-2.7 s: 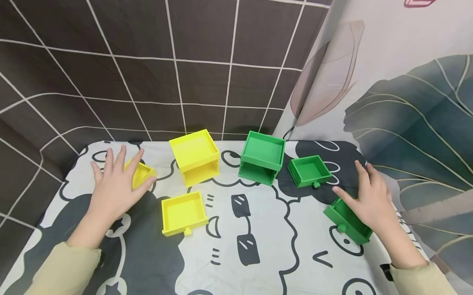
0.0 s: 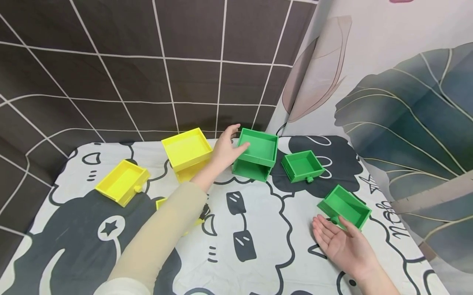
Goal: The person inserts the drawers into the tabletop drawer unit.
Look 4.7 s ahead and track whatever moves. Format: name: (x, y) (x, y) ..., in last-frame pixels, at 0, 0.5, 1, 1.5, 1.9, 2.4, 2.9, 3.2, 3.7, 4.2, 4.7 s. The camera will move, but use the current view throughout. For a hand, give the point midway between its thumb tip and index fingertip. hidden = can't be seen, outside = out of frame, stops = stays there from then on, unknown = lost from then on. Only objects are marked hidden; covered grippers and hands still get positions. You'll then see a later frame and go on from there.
green drawer with knob: (344, 208) (344, 208) (344, 208) (344, 208) (345, 208) (349, 207) (345, 200) (335, 191) (311, 185) (288, 184) (266, 185)
left hand: (247, 134) (247, 134) (250, 134) (250, 135) (247, 134) (243, 137) (241, 141) (241, 142) unknown
right hand: (333, 216) (337, 220) (340, 220) (340, 219) (343, 219) (348, 215) (347, 211) (337, 205) (314, 201) (294, 200) (272, 201)

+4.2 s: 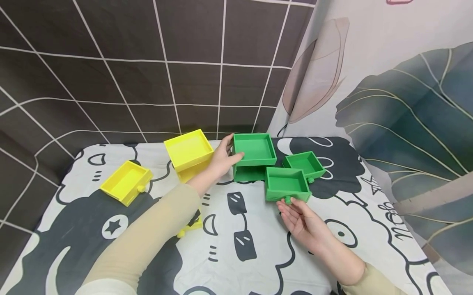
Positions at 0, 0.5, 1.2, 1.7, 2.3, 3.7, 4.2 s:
green drawer with knob: (287, 184) (265, 185) (257, 182) (258, 181) (256, 176) (255, 167) (255, 168)
right hand: (293, 200) (272, 200) (263, 196) (264, 195) (262, 186) (259, 172) (266, 178)

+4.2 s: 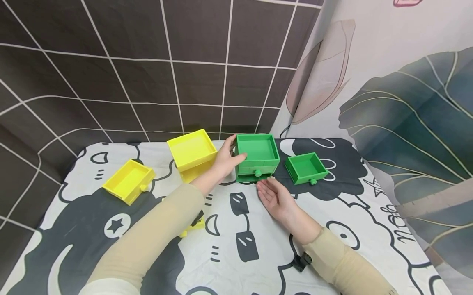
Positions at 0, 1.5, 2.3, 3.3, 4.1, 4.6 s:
green drawer with knob: (307, 168) (307, 168) (307, 168) (306, 166) (312, 174) (307, 178)
right hand: (269, 179) (318, 188) (322, 181) (317, 178) (323, 186) (321, 191)

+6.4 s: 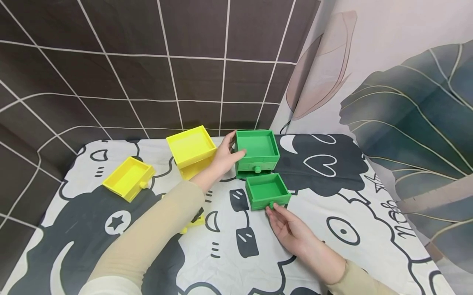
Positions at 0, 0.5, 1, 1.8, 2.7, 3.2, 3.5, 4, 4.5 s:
green drawer with knob: (268, 191) (258, 187) (258, 183) (256, 175) (256, 175) (265, 174) stops
right hand: (278, 206) (266, 200) (264, 196) (262, 181) (265, 180) (259, 181) (256, 177) (256, 169) (254, 162)

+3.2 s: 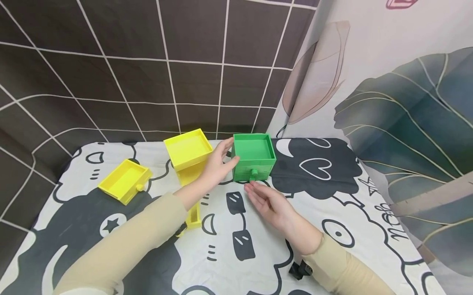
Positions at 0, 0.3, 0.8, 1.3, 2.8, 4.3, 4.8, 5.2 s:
yellow drawer with knob: (191, 217) (191, 217) (191, 217) (191, 217) (191, 217) (191, 217) (191, 217) (173, 209)
left hand: (238, 146) (230, 156) (218, 173) (216, 198) (203, 243) (187, 234) stops
right hand: (256, 184) (253, 180) (253, 171) (251, 164) (223, 159) (206, 133) stops

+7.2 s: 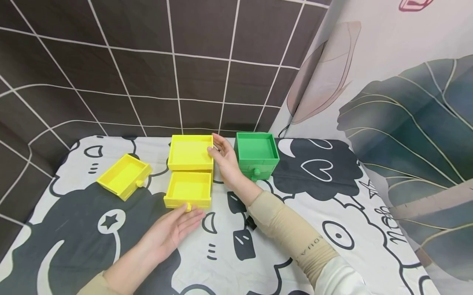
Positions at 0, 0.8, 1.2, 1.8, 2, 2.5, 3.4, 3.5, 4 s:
yellow drawer with knob: (188, 189) (189, 185) (190, 185) (191, 178) (191, 176) stops
left hand: (194, 206) (196, 199) (195, 198) (198, 186) (198, 180) (198, 175) (186, 182) (180, 185) (153, 184)

